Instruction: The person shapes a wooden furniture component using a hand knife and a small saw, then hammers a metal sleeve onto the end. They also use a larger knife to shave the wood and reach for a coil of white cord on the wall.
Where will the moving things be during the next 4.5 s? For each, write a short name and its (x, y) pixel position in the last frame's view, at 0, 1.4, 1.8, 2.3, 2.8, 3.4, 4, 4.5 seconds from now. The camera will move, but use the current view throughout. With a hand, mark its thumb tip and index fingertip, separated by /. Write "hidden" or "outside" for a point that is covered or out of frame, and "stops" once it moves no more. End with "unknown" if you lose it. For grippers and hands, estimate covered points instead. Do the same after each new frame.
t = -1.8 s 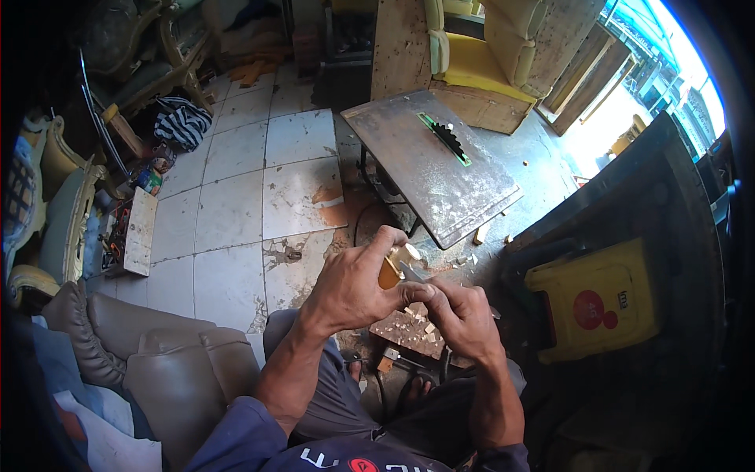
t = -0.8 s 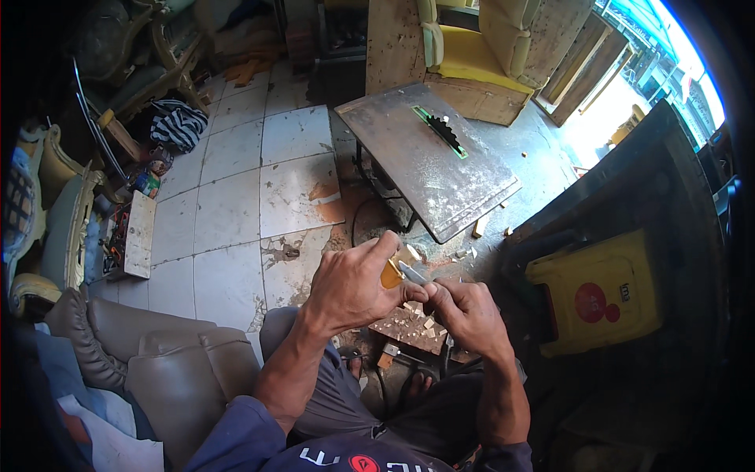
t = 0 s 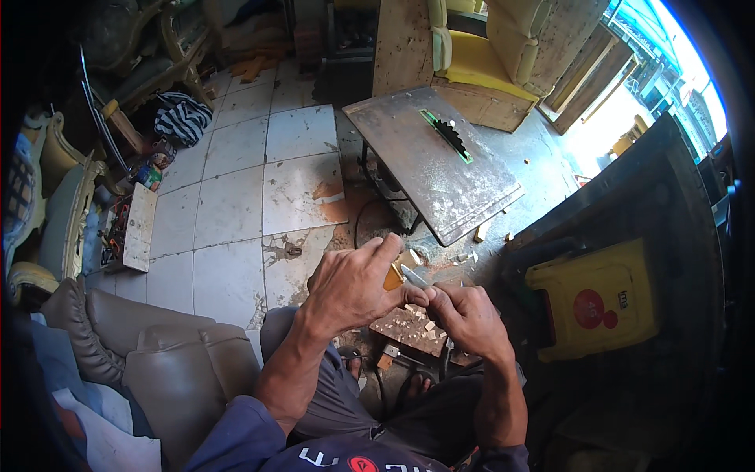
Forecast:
wooden furniture piece with round peg end: (395, 274) (394, 259) (391, 271) (394, 263) (396, 256) (396, 280) (396, 282) (395, 273)
small carving knife: (419, 281) (425, 269) (415, 284) (418, 272) (428, 263) (415, 287) (411, 287) (414, 276)
left hand: (430, 302)/(393, 252) (432, 283)/(401, 249) (433, 299)/(412, 260) (433, 285)/(404, 254) (437, 282)/(398, 245) (432, 307)/(400, 264) (432, 307)/(404, 261) (435, 296)/(396, 251)
right hand: (428, 290)/(431, 309) (430, 279)/(428, 306) (424, 291)/(429, 311) (428, 280)/(427, 300) (434, 272)/(425, 295) (430, 295)/(429, 309) (423, 300)/(415, 313) (426, 291)/(421, 301)

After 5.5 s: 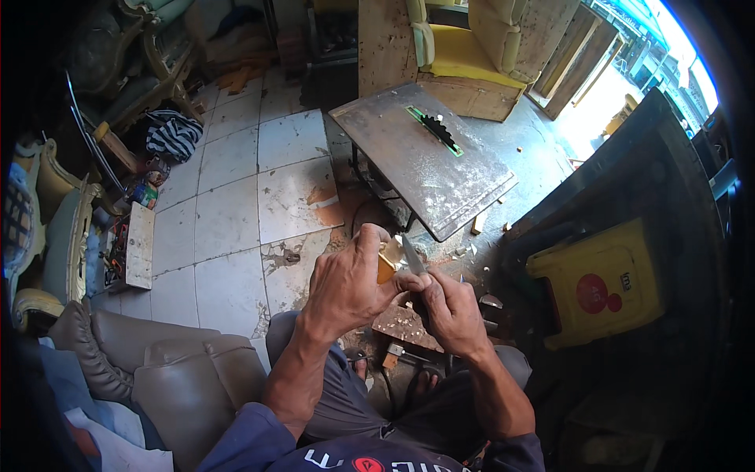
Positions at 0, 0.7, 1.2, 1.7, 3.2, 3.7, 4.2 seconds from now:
wooden furniture piece with round peg end: (388, 261) (385, 261) (385, 268) (388, 274) (391, 256) (403, 273) (397, 267)
small carving knife: (416, 264) (413, 265) (410, 277) (413, 285) (424, 265) (412, 287) (421, 271)
left hand: (423, 281)/(378, 242) (420, 287)/(377, 241) (420, 290)/(382, 242) (425, 304)/(389, 248) (430, 282)/(400, 246) (436, 314)/(422, 265) (433, 293)/(413, 260)
right hand: (422, 278)/(418, 289) (422, 279)/(416, 295) (421, 286)/(419, 299) (425, 294)/(426, 311) (432, 277)/(425, 301) (426, 294)/(426, 306) (420, 290)/(418, 300)

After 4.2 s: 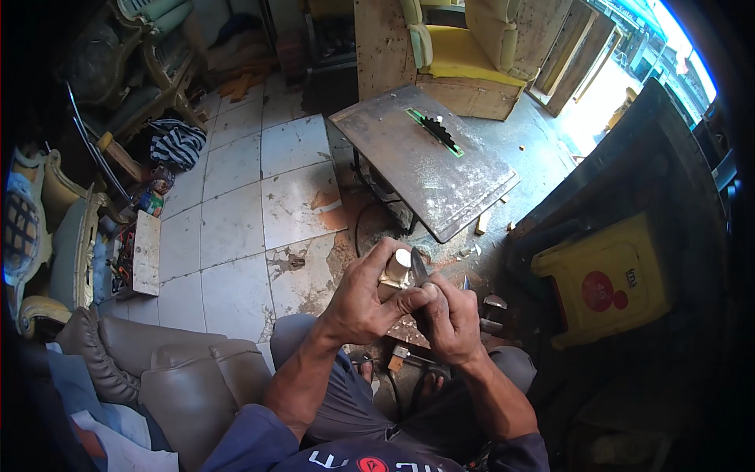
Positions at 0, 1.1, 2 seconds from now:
wooden furniture piece with round peg end: (396, 270) (400, 285) (404, 274)
small carving knife: (421, 274) (411, 297) (410, 287)
left hand: (432, 295)/(413, 263) (430, 312)/(414, 273) (428, 306)/(420, 269)
right hand: (420, 293)/(419, 303) (425, 307)/(425, 314) (421, 297)/(423, 303)

